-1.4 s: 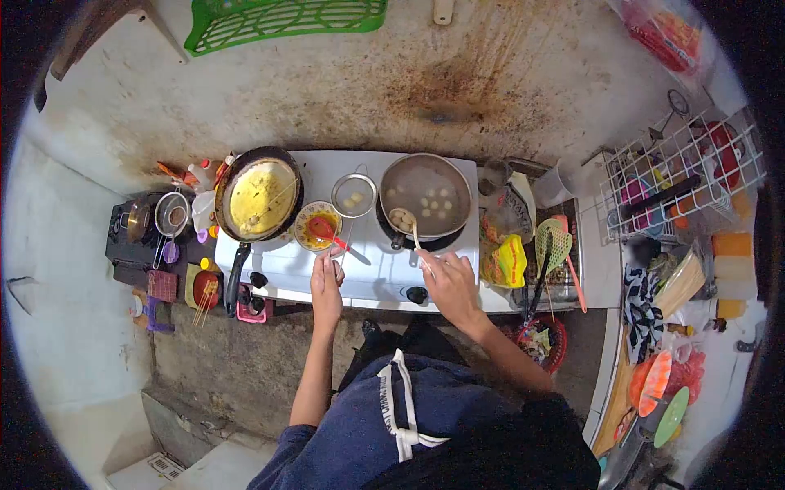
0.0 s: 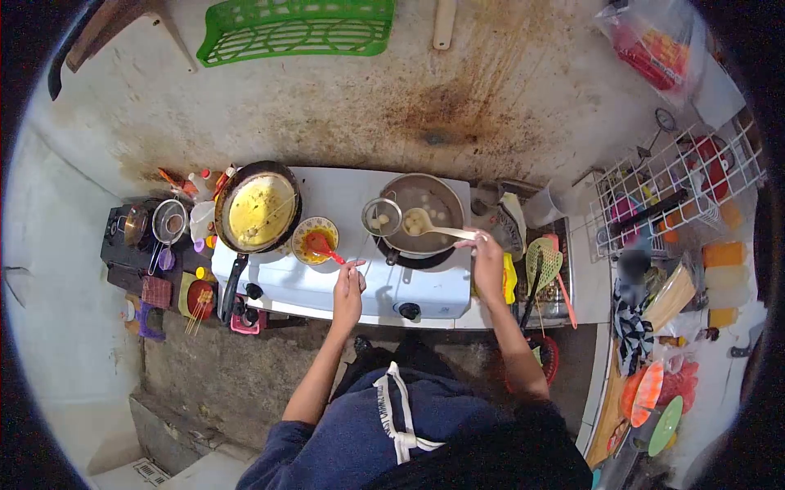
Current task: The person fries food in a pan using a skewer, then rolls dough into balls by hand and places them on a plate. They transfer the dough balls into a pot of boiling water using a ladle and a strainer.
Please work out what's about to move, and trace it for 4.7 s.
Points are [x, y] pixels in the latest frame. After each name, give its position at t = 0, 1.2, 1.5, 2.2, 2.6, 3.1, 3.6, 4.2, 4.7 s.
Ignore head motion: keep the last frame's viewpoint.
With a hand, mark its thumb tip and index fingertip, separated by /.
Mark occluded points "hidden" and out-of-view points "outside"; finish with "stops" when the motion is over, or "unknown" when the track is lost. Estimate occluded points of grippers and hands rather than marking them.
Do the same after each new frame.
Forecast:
cream plastic ladle: [432, 228] [431, 206] [417, 222] [408, 238] [409, 239] [408, 242] [425, 236] [417, 210] [439, 198]
small metal mesh strainer: [381, 218] [386, 190] [383, 196] [381, 196] [382, 193] [377, 195] [382, 208] [400, 219] [376, 207]
left hand: [353, 268]/[363, 264] [351, 235]/[364, 233] [349, 243]/[361, 240] [346, 244]/[359, 241] [345, 242]/[358, 239] [340, 246]/[354, 243] [348, 257]/[360, 252] [365, 263]/[377, 259] [340, 255]/[354, 252]
right hand: [478, 235]/[465, 230] [447, 228]/[445, 215] [436, 233]/[431, 224] [423, 265]/[421, 251] [423, 286]/[419, 268] [419, 292]/[414, 275] [468, 242]/[457, 235] [452, 259]/[442, 246] [454, 224]/[452, 211]

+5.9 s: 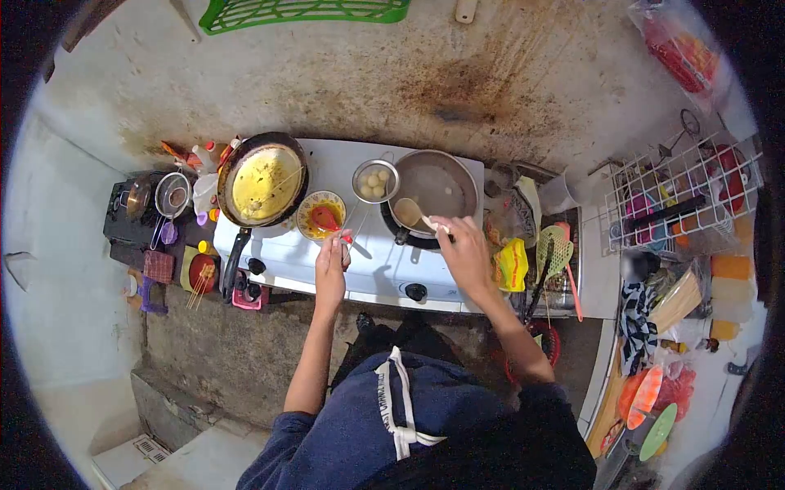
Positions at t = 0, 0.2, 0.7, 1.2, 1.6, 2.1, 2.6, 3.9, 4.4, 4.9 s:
cream plastic ladle: [421, 217] [421, 221] [423, 223] [451, 212] [440, 188] [460, 184] [448, 199] [443, 202] [429, 204] [415, 208]
small metal mesh strainer: [375, 184] [376, 182] [380, 183] [394, 193] [408, 198] [383, 188] [375, 189] stops
left hand: [336, 237]/[350, 232] [337, 235]/[351, 230] [339, 236]/[354, 231] [353, 241]/[367, 236] [365, 244]/[378, 241] [343, 241]/[357, 236] [337, 243]/[352, 236] stops
right hand: [441, 229]/[436, 221] [442, 255]/[438, 239] [439, 275]/[434, 259] [499, 229]/[489, 219] [477, 239]/[472, 221] [474, 210]/[472, 198] [467, 207]/[465, 200] [460, 205]/[458, 201] [445, 192]/[447, 189] [436, 195]/[437, 194]

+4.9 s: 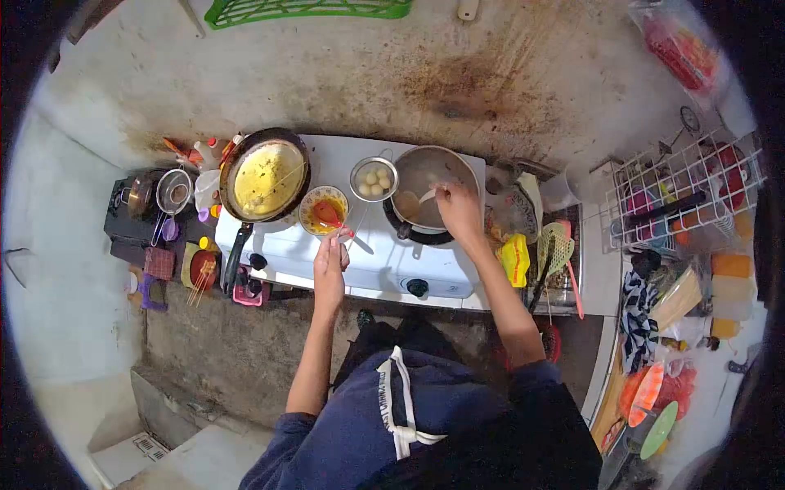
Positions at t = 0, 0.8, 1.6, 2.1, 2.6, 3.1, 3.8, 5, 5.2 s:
cream plastic ladle: [417, 202] [414, 195] [424, 217] [436, 216] [455, 185] [471, 169] [463, 189] [442, 177] [432, 177]
small metal mesh strainer: [373, 181] [368, 181] [372, 179] [379, 183] [409, 193] [400, 179] [388, 177] [377, 182] [375, 182]
left hand: [335, 237]/[350, 230] [332, 238]/[346, 230] [333, 235]/[348, 228] [336, 237]/[352, 231] [367, 237]/[380, 235] [358, 228]/[371, 224] [348, 228]/[362, 224] [339, 235]/[353, 229] [336, 235]/[351, 229]
right hand: [439, 189]/[439, 188] [431, 183]/[430, 181] [440, 258]/[436, 243] [467, 235]/[461, 225] [497, 220]/[491, 202] [495, 193]/[490, 180] [488, 200]/[484, 191] [466, 165]/[463, 164] [454, 164]/[452, 163]

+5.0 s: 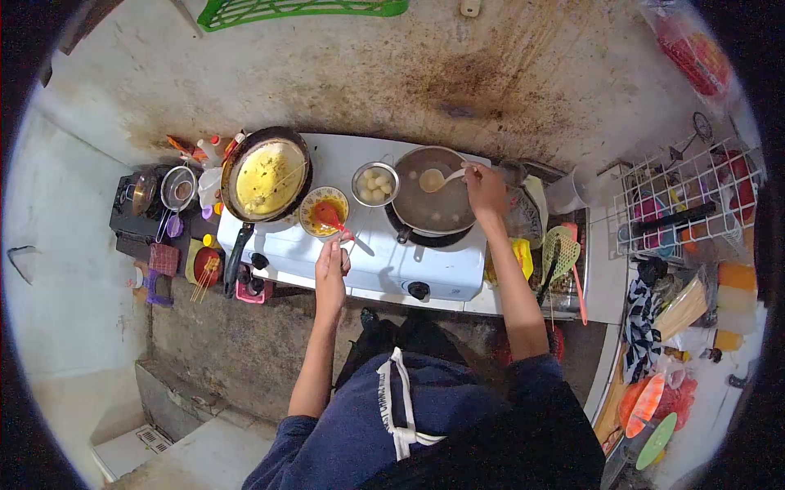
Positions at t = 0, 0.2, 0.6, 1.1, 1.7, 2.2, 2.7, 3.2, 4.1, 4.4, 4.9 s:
cream plastic ladle: [444, 180] [434, 179] [419, 185] [417, 210] [425, 223] [449, 218] [453, 190] [473, 168] [451, 187] [459, 192] [458, 211]
small metal mesh strainer: [375, 186] [373, 186] [370, 186] [367, 186] [377, 182] [397, 185] [417, 188] [409, 176] [390, 175] stops
left hand: [335, 241]/[350, 234] [332, 241]/[348, 234] [330, 242]/[345, 234] [329, 241]/[343, 234] [335, 238]/[350, 230] [354, 234]/[368, 229] [371, 234]/[385, 230] [366, 223]/[380, 220] [352, 225]/[365, 219] [351, 226]/[364, 221] unknown
right hand: [469, 168]/[466, 166] [457, 166]/[455, 165] [442, 172]/[440, 169] [432, 221]/[430, 213] [444, 276]/[437, 261] [496, 224]/[488, 217] [488, 239]/[484, 226] [499, 198]/[496, 185] [489, 176]/[486, 174] [493, 181]/[489, 178] [491, 202]/[487, 195]

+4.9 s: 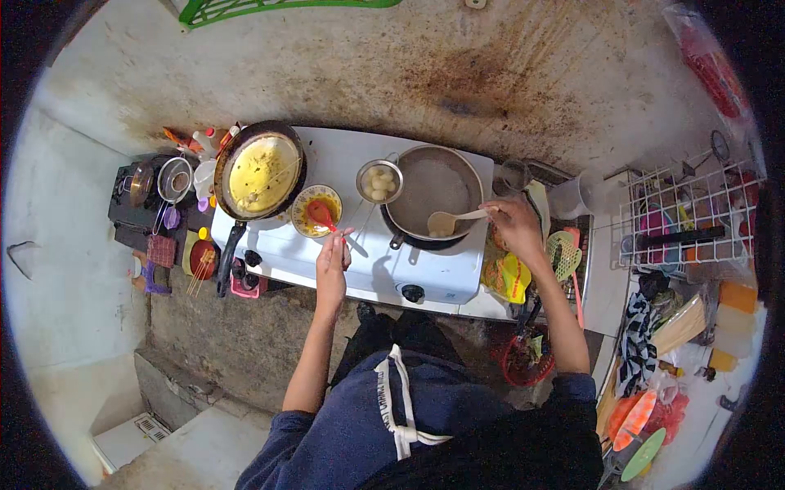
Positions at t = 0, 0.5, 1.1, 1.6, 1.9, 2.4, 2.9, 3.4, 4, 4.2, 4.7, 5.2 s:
cream plastic ladle: [455, 218] [440, 223] [435, 228] [450, 206] [434, 214] [422, 219] [419, 230] [416, 235] [464, 216] [452, 219] [448, 225] [603, 341]
small metal mesh strainer: [379, 183] [375, 184] [375, 181] [374, 185] [374, 187] [374, 189] [375, 190] [379, 198] [384, 209] [398, 218] [414, 219] [538, 292]
right hand: [491, 211]/[487, 203] [476, 228]/[469, 223] [462, 265]/[456, 251] [494, 205]/[490, 201] [460, 221]/[458, 213] [445, 228]/[442, 221] [434, 278]/[430, 266] [432, 276]/[428, 265] [520, 232]/[514, 220] [500, 256]/[497, 241] [468, 297]/[463, 286] [595, 395]/[598, 382]

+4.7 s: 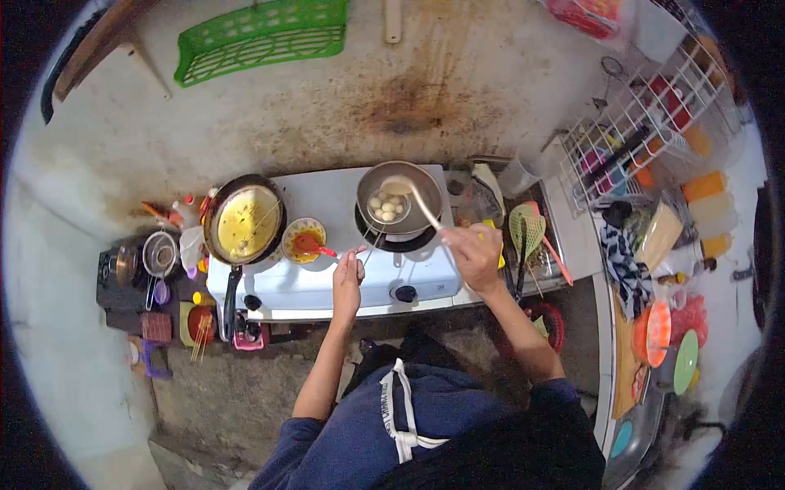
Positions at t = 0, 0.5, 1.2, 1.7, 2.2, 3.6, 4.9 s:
cream plastic ladle: [413, 192] [583, 259] [586, 295] [581, 310] [635, 344] [643, 405] [654, 412]
small metal mesh strainer: [388, 207] [504, 230] [558, 255] [554, 246] [629, 273] [650, 371] [648, 381]
left hand: [352, 252]/[367, 248] [458, 265]/[467, 269] [545, 292]/[542, 291] [539, 283]/[538, 280] [602, 296]/[598, 296] [628, 393]/[627, 385] [632, 395]/[632, 389]
right hand: [448, 245]/[440, 233] [600, 306]/[598, 297] [586, 327]/[581, 323] [582, 340]/[573, 345] [628, 385]/[621, 382] [629, 432]/[628, 427] [638, 436]/[636, 431]

